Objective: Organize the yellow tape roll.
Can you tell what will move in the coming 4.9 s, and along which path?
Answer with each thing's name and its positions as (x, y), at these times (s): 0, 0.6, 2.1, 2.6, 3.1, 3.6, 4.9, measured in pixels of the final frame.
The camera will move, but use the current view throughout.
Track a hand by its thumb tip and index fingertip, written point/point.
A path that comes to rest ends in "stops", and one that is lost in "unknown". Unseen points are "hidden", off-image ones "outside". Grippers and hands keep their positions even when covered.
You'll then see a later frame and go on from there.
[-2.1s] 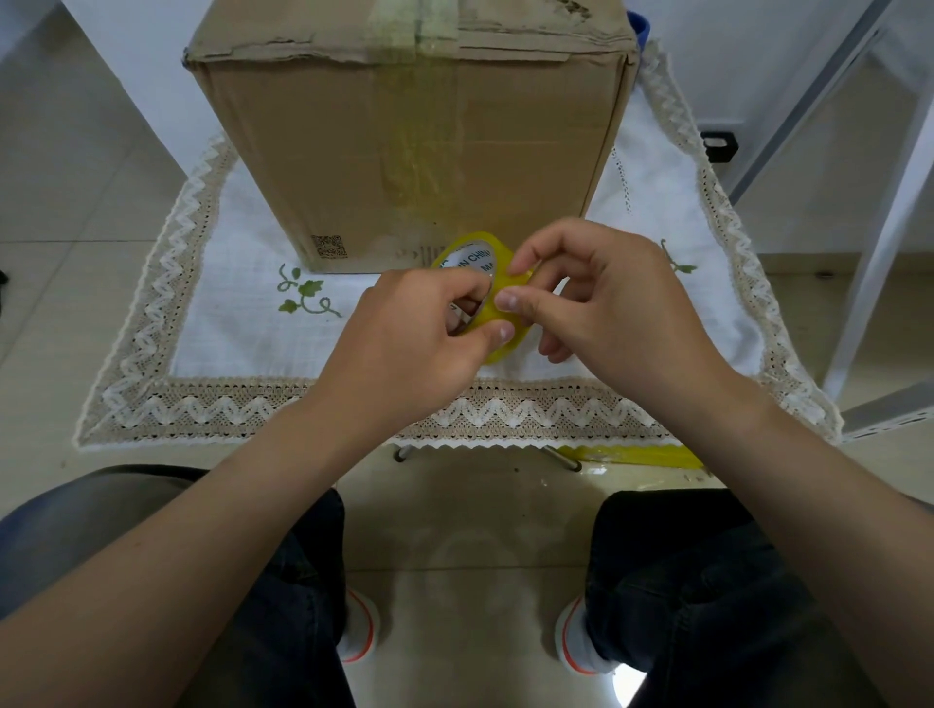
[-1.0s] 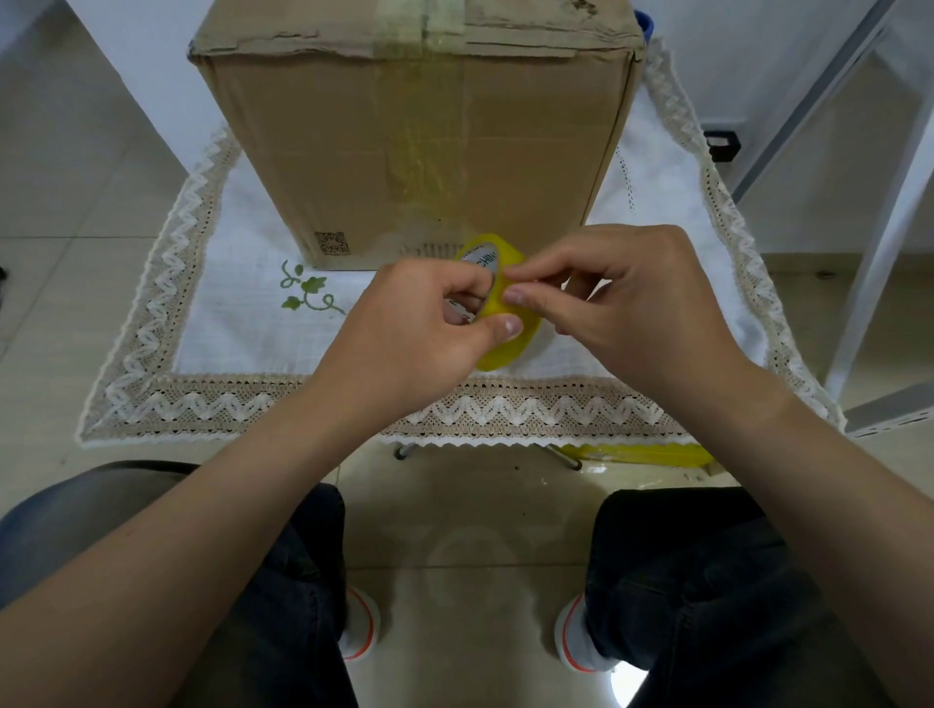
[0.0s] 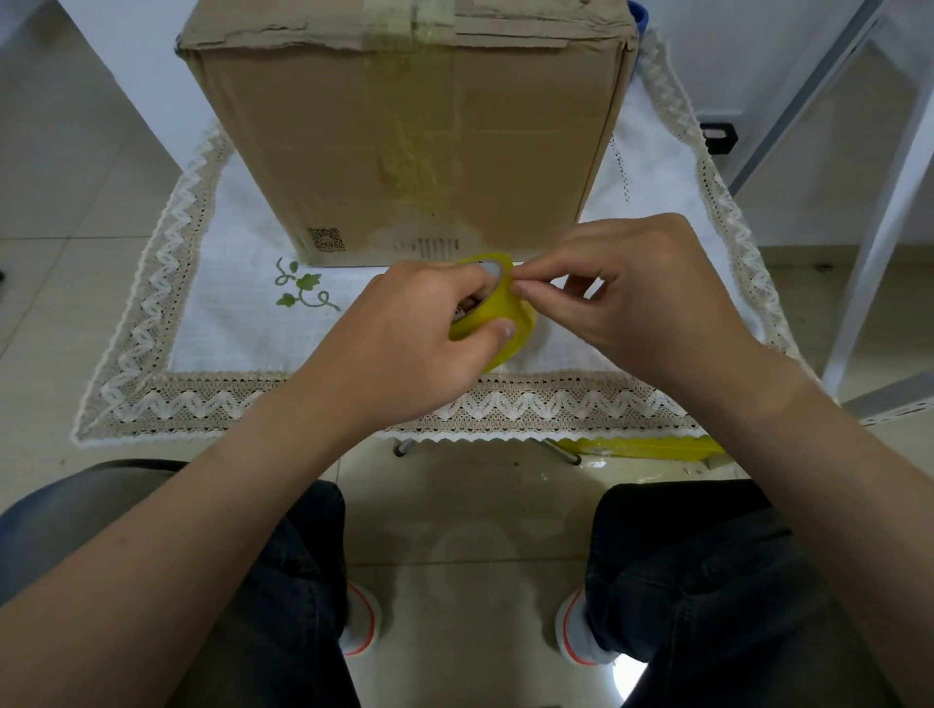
yellow tape roll: (489, 308) (492, 316) (488, 293) (495, 295) (483, 291) (469, 300) (494, 301)
left hand: (510, 318)/(484, 329) (515, 319)/(505, 338) (495, 271)/(498, 298) (512, 276)/(512, 296) (499, 269)/(477, 304) (495, 267)/(456, 304) (525, 230)/(475, 287)
right hand: (519, 278)/(512, 280) (534, 298)/(538, 300) (545, 244)/(543, 257) (545, 248)/(548, 251) (541, 247)/(545, 252) (540, 246)/(547, 249) (560, 188)/(551, 193)

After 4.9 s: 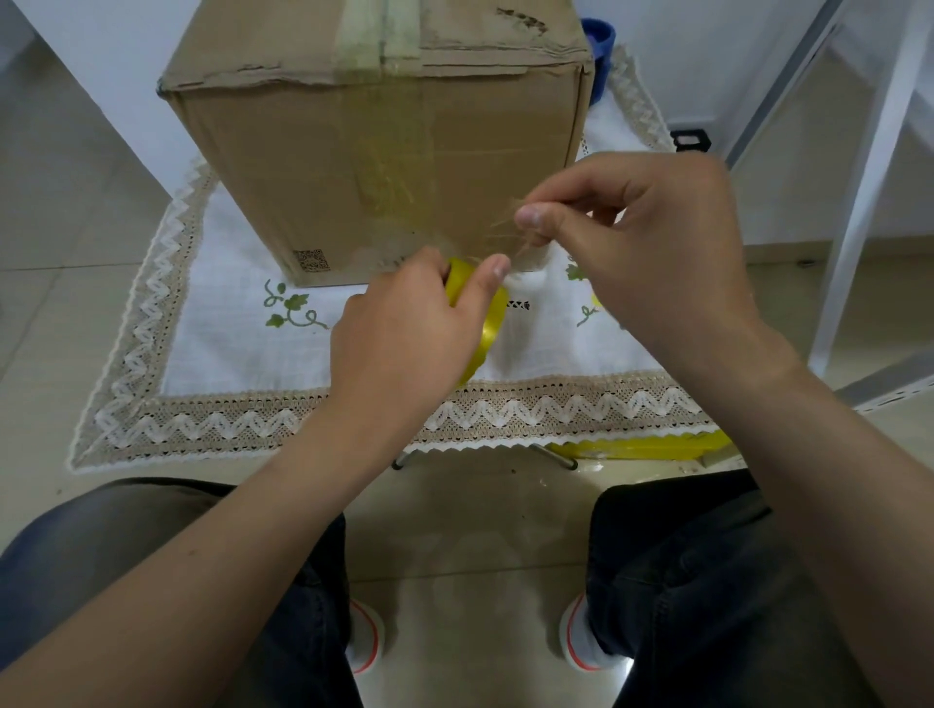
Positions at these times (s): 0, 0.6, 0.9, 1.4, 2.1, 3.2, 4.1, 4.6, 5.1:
yellow tape roll: (473, 314) (508, 294) (503, 319) (504, 319) (492, 315) (490, 315) (492, 300) stops
left hand: (499, 245)/(455, 301) (509, 267)/(499, 303) (508, 279)/(491, 318) (492, 252)/(457, 230) (475, 230)/(461, 223) (494, 238)/(497, 234) (487, 212)/(492, 211) (487, 218)/(488, 210) (483, 223)/(462, 187)
right hand: (528, 205)/(520, 210) (526, 207)/(525, 210) (512, 223)/(515, 223) (508, 235)/(512, 128) (523, 220)/(513, 121) (527, 219)/(524, 211) (499, 213)/(521, 179) (495, 225)/(488, 204) (496, 234)/(494, 218)

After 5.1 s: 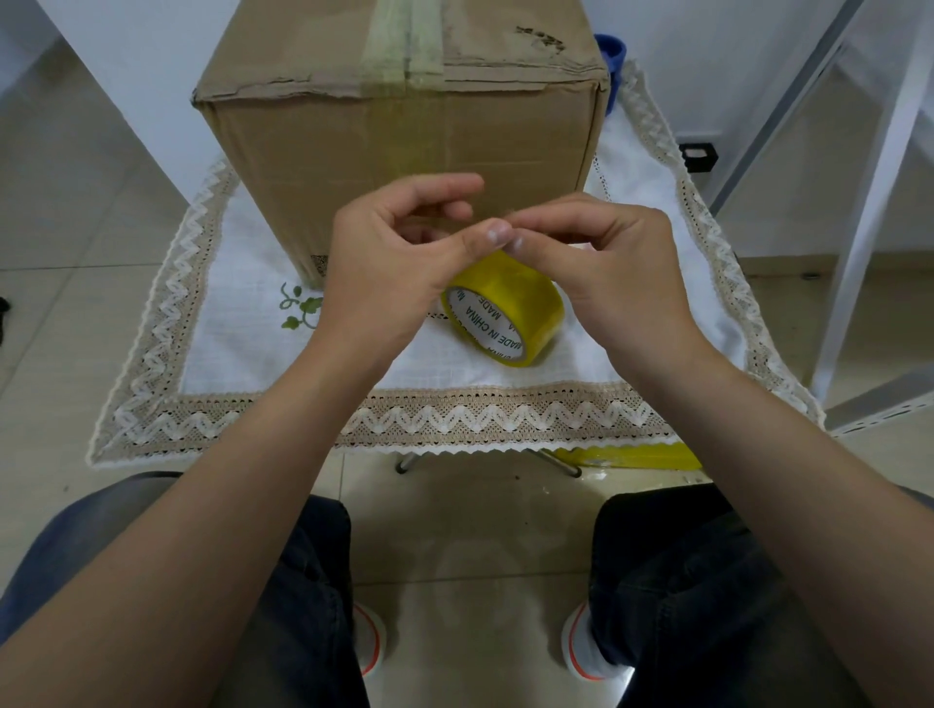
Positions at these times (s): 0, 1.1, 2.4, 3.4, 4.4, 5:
yellow tape roll: (504, 308) (515, 315) (520, 327) (547, 286) (523, 288) (505, 276)
left hand: (500, 232)/(480, 196) (503, 272)/(506, 250) (505, 226)/(514, 235) (533, 300)/(537, 291) (527, 267)/(502, 300) (499, 263)/(513, 279)
right hand: (511, 242)/(510, 227) (522, 232)/(520, 228) (498, 259)/(508, 260) (537, 222)/(549, 225) (512, 248)/(510, 274) (490, 291)/(522, 295)

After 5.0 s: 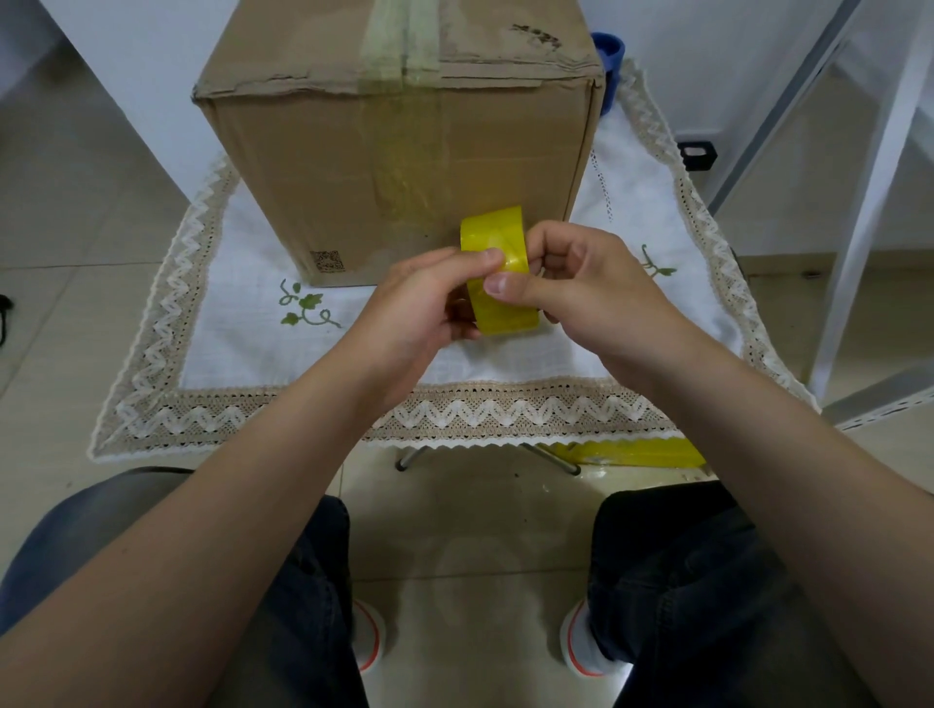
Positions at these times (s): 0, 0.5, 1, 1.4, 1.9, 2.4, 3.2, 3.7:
yellow tape roll: (499, 270) (498, 278) (570, 259) (673, 206) (687, 218) stops
small pink box cutter: hidden (623, 252) (623, 252) (623, 252) (623, 252) (623, 252) (605, 262) (591, 248)
left hand: (495, 259)/(510, 275) (494, 248)/(518, 267) (489, 218)/(525, 267) (503, 244)/(529, 266) (499, 275)/(533, 264) (498, 278)/(527, 265) stops
right hand: (486, 286)/(518, 291) (484, 296)/(509, 291) (558, 254)/(553, 240) (654, 227)/(651, 219) (660, 239)/(663, 229) (621, 245)/(622, 227) (611, 274)/(602, 281) (580, 246)/(598, 255)

